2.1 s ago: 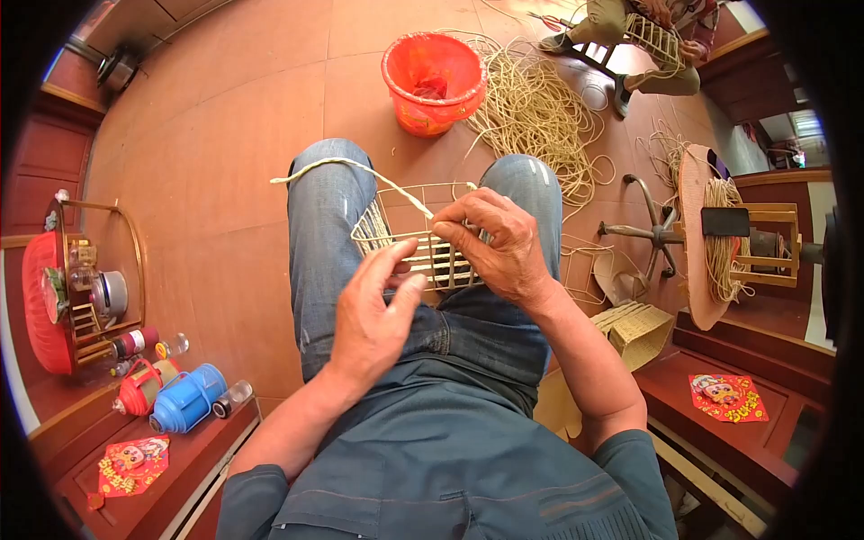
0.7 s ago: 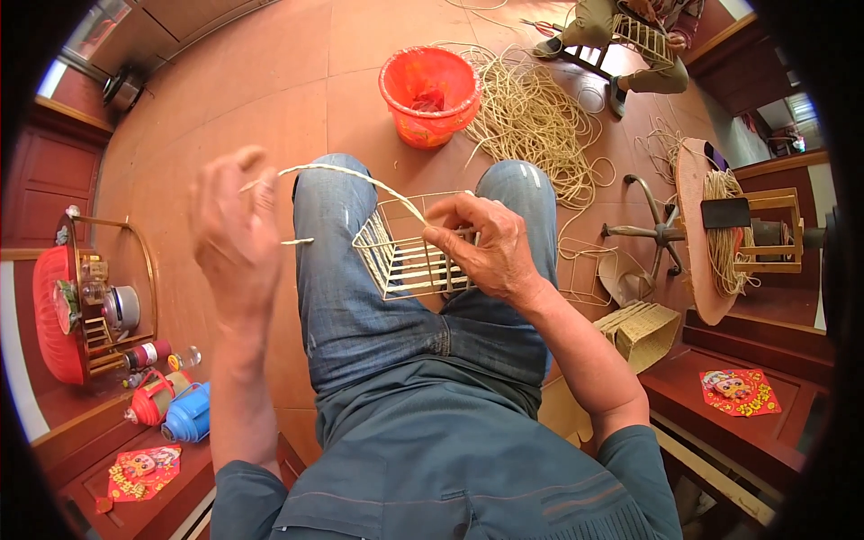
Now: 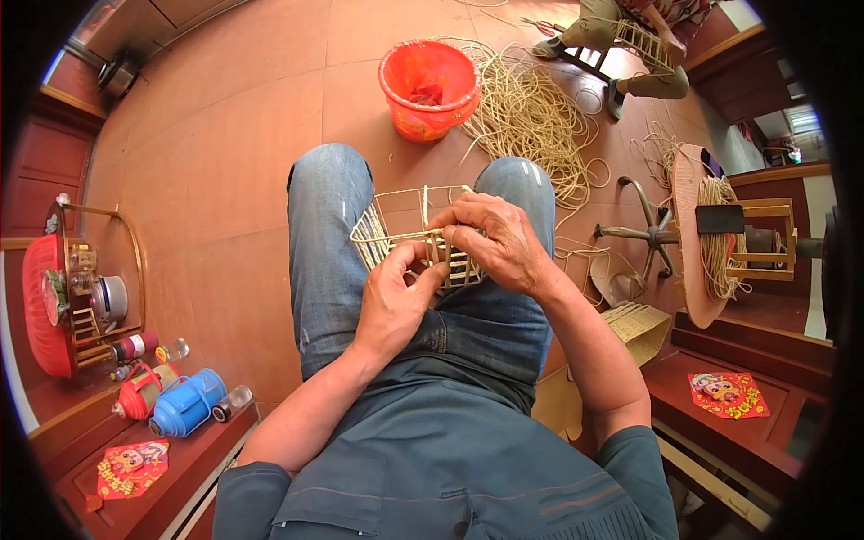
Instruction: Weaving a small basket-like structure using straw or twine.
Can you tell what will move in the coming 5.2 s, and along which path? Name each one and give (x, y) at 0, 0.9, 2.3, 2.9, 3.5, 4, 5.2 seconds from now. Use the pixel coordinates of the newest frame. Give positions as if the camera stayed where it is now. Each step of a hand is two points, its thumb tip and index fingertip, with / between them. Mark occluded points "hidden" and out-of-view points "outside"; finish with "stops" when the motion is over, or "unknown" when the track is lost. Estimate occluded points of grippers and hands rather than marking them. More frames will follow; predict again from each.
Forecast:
short twine strand: (421, 243) (299, 150) (399, 235) (347, 196) (309, 198) (352, 210) (323, 208)
left hand: (439, 266)/(434, 249) (267, 139)/(281, 150) (406, 241)/(417, 264) (321, 219)/(324, 215) (418, 257)/(415, 233) (366, 254)/(371, 282) (429, 273)/(421, 285)
right hand: (450, 230)/(441, 227) (425, 234)/(438, 227) (438, 240)/(435, 230) (419, 229)/(427, 223) (431, 238)/(430, 229) (423, 248)/(432, 232) (431, 240)/(427, 229)

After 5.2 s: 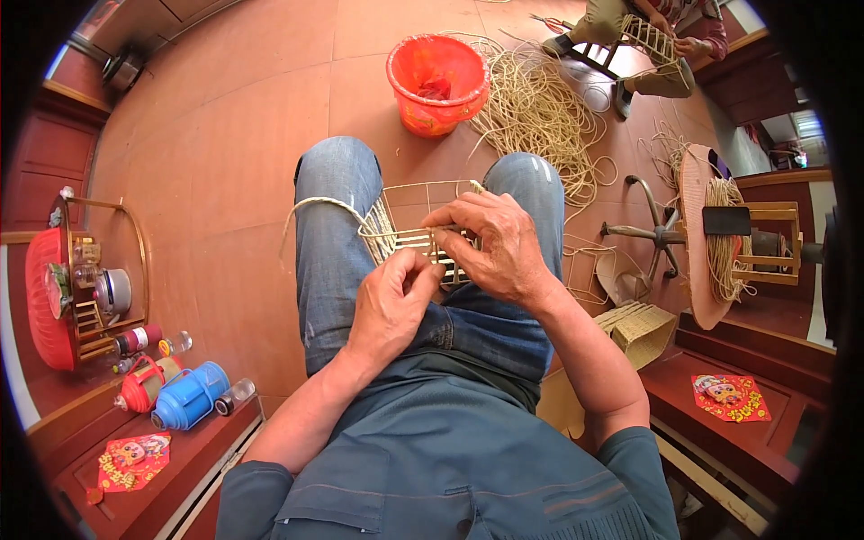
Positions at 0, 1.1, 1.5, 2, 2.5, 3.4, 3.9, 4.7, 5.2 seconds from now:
short twine strand: (331, 201) (293, 163) (343, 185) (338, 211) (334, 175) (337, 220) (328, 187) (331, 203) (408, 256)
left hand: (437, 268)/(428, 280) (215, 144)/(216, 141) (413, 270)/(396, 221) (409, 261)/(401, 224) (237, 155)/(204, 113) (413, 267)/(400, 222) (234, 156)/(201, 117) (412, 264)/(399, 247) (414, 269)/(415, 270)
right hand: (439, 234)/(436, 223) (422, 230)/(435, 227) (421, 225)/(431, 217) (432, 239)/(433, 226) (416, 230)/(430, 224) (428, 236)/(430, 226) (410, 231)/(427, 228) (429, 232)/(425, 224) (433, 226)/(427, 222)

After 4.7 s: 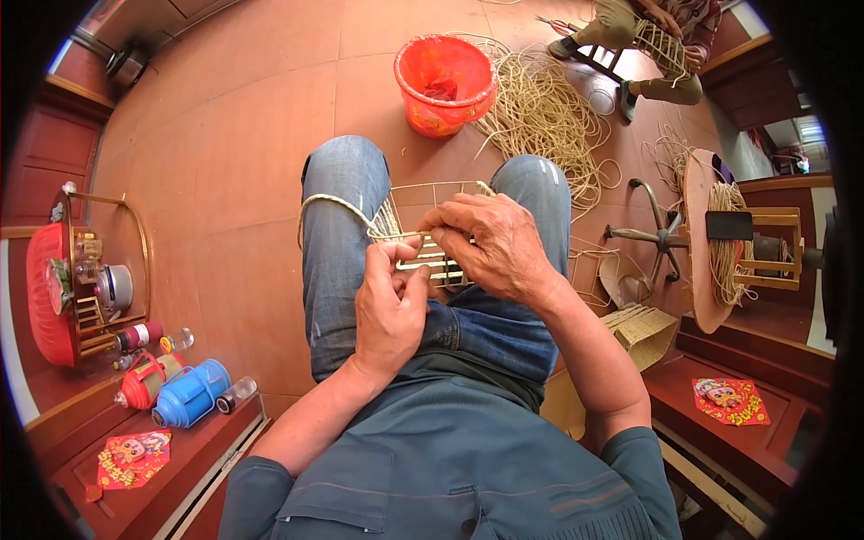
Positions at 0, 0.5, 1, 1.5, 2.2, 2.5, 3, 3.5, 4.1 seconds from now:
short twine strand: (340, 202) (417, 257) (408, 264) (408, 266) (420, 299) (421, 299) (422, 302) (418, 244) (416, 224)
left hand: (420, 264)/(408, 247) (422, 269)/(423, 270) (422, 288)/(421, 280) (419, 301)/(423, 281) (437, 333)/(426, 334) (430, 337)/(418, 339) (417, 341)/(415, 344) (416, 262)/(399, 260) (416, 214)/(402, 213)
right hand: (438, 233)/(434, 225) (443, 227)/(436, 223) (454, 226)/(438, 222) (450, 225)/(432, 222) (426, 234)/(433, 224) stops

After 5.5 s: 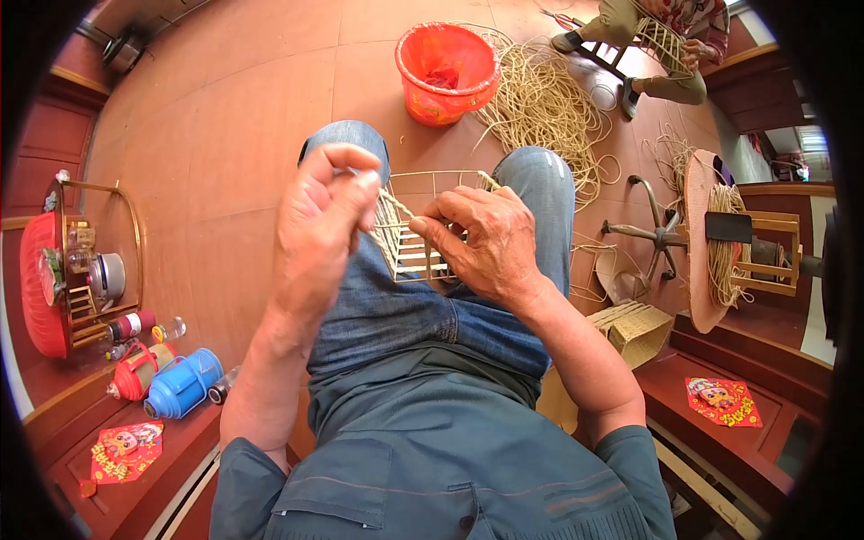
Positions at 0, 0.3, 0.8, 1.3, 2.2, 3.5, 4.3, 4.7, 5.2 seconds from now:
short twine strand: (385, 197) (373, 161) (397, 224) (370, 196) (397, 229) (385, 217) (375, 185) stops
left hand: (368, 175)/(373, 169) (323, 167)/(312, 145) (411, 257)/(384, 199) (336, 170)/(346, 145) (414, 254)/(383, 197) (407, 258)/(370, 196) (351, 169)/(341, 142) (377, 242)/(363, 201) (369, 254)/(360, 219)
right hand: (415, 228)/(432, 225) (414, 220)/(429, 219) (423, 225)/(426, 219) (411, 229)/(424, 226) (421, 227)/(423, 222) (410, 228)/(417, 220) (403, 227)/(414, 220) stops

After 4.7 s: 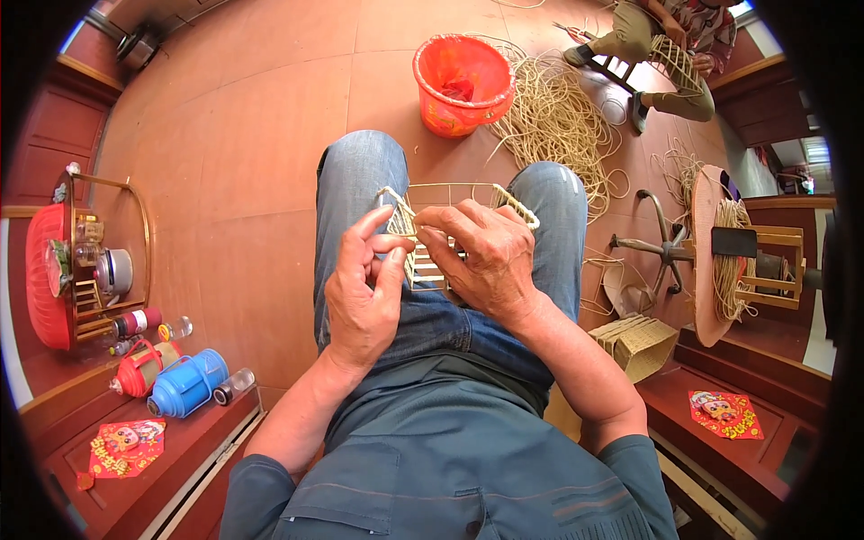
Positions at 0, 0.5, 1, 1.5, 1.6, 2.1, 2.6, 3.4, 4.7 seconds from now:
short twine strand: (397, 200) (396, 198) (407, 196) (412, 200) (403, 205) (389, 222) (395, 212) (403, 216) (400, 264)
left hand: (397, 251)/(383, 210) (388, 262)/(379, 228) (390, 262)/(383, 229) (388, 251)/(388, 252) (391, 245)/(392, 251) (389, 262)/(385, 271) (389, 240)/(386, 234) (412, 244)/(413, 242) (420, 263)/(418, 264)
right hand: (427, 234)/(429, 224) (429, 237)/(430, 227) (429, 238)/(429, 226) (420, 242)/(423, 231) (419, 236)/(430, 228) (423, 263)/(433, 260) (420, 255)/(430, 251) (545, 219)/(552, 216) (472, 170)/(475, 165)

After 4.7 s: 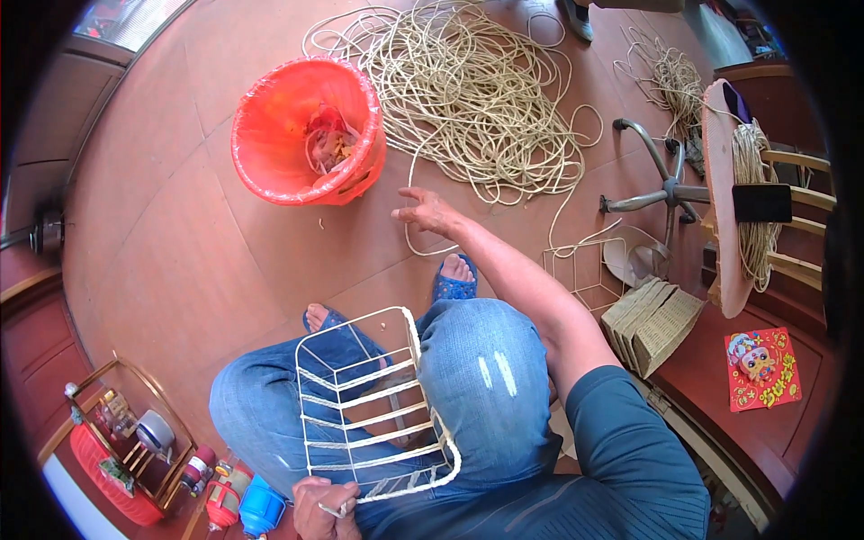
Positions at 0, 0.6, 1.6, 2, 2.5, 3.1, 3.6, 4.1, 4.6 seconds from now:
small wire basket frame: (375, 408) (378, 417) (379, 441) (382, 443) (379, 447) (379, 452) (376, 460) (378, 469) (384, 462)
short twine strand: (335, 510) (340, 471) hidden hidden hidden hidden hidden hidden hidden
long twine strand: (410, 182) (584, 229) (454, 494) (169, 460) (111, 393) (216, 496) outside (211, 484) (221, 478)
left hand: (352, 497)/(353, 489) (355, 475)/(352, 472) (316, 465)/(314, 431) (142, 459)/(133, 399) (93, 479)/(90, 470) (125, 539)/(126, 534) unknown
right hand: (393, 215)/(398, 195) (570, 241)/(559, 227) (348, 483)/(355, 471) (348, 484)/(356, 474) (347, 485)/(356, 475) (353, 483)/(363, 475) (356, 484)/(369, 477) (363, 478)/(373, 470) (383, 463)/(389, 458)

